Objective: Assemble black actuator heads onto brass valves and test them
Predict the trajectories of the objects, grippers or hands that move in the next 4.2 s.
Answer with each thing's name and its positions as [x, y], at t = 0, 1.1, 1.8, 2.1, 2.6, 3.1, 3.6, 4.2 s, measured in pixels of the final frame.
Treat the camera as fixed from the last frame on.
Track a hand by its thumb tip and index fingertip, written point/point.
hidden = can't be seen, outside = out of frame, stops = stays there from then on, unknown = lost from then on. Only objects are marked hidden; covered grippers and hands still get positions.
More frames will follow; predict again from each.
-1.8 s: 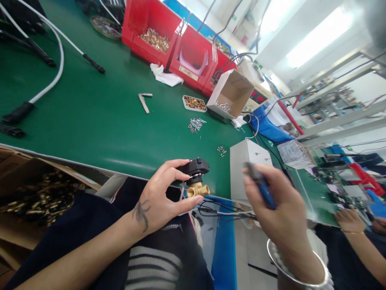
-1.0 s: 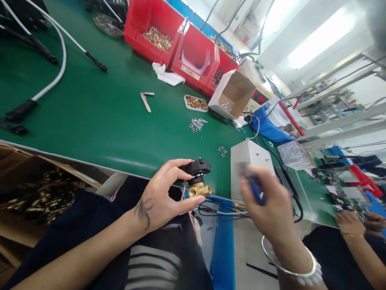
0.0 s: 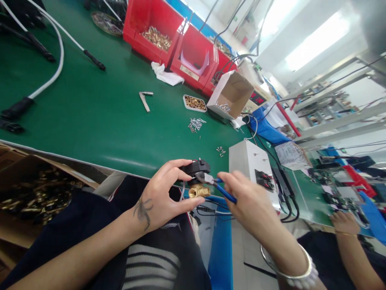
blue-handled cutting pliers: [218, 185] [224, 183] [277, 183] [246, 181] [224, 185] [270, 181] [214, 186] [213, 188]
left hand: [198, 195]/[190, 182] [198, 195]/[190, 181] [199, 196]/[191, 182] [198, 196]/[190, 182] [199, 196]/[190, 182] [199, 196]/[189, 182] [198, 196]/[190, 182] [201, 198]/[191, 173]
right hand: [238, 185]/[228, 179] [237, 183]/[227, 177] [246, 176]/[243, 170] [243, 182]/[236, 175] [239, 184]/[230, 180] [239, 179]/[234, 173] [232, 187]/[221, 182] [228, 189]/[217, 184]

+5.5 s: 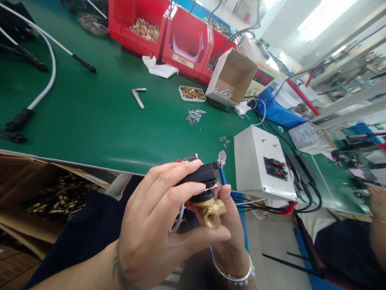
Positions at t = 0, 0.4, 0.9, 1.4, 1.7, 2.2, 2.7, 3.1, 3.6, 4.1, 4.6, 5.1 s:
brass valve with black actuator head: [203, 192] [204, 191] [195, 176] [189, 163] [193, 165] [192, 169] [192, 170] [193, 170] [194, 169] [194, 167] [192, 167] [195, 169]
blue-handled cutting pliers: [222, 169] [223, 171] [226, 159] [237, 148] [225, 182] [230, 187] [306, 203] [287, 205] [217, 180] [277, 178] [218, 178] [234, 166]
left hand: [222, 221]/[211, 192] [222, 221]/[209, 194] [202, 189]/[188, 146] [187, 174]/[184, 142] [197, 181]/[187, 152] [197, 187]/[184, 159] [198, 190]/[185, 162] [199, 189]/[187, 162] [205, 189]/[186, 156] [203, 187]/[184, 155] [194, 182]/[183, 149] [186, 159]/[191, 149]
right hand: [220, 179]/[192, 169] [221, 180]/[194, 169] [210, 171]/[206, 160] [220, 156]/[223, 149] [224, 193]/[224, 177] [238, 193]/[235, 182] [250, 190]/[258, 180] [244, 190]/[249, 181] [233, 185]/[225, 176] [247, 180]/[245, 169] [229, 183]/[222, 174] [210, 174]/[212, 165]

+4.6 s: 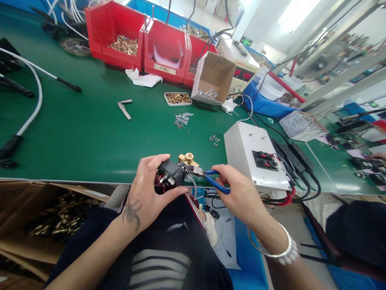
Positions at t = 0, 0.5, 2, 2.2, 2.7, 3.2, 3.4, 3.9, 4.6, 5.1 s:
blue-handled cutting pliers: [209, 176] [220, 163] [206, 172] [278, 149] [206, 173] [270, 146] [215, 170] [222, 167] [204, 172] [270, 147]
left hand: [184, 183]/[169, 153] [173, 162]/[180, 151] [182, 185]/[172, 171] stops
right hand: [219, 180]/[212, 172] [198, 174]/[200, 165] [220, 176]/[210, 166] [230, 164]/[228, 151] [219, 174]/[208, 166] [226, 163]/[221, 152] [222, 170]/[213, 162] [222, 170]/[212, 161] [218, 172]/[208, 167] [227, 161]/[224, 151]

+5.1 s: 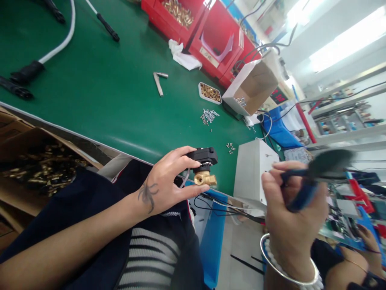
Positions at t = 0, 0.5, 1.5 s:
blue-handled cutting pliers: [311, 179] [223, 175] [228, 178]
right hand: [253, 175]/[256, 166] [237, 182]/[229, 172] [239, 180]/[231, 170]

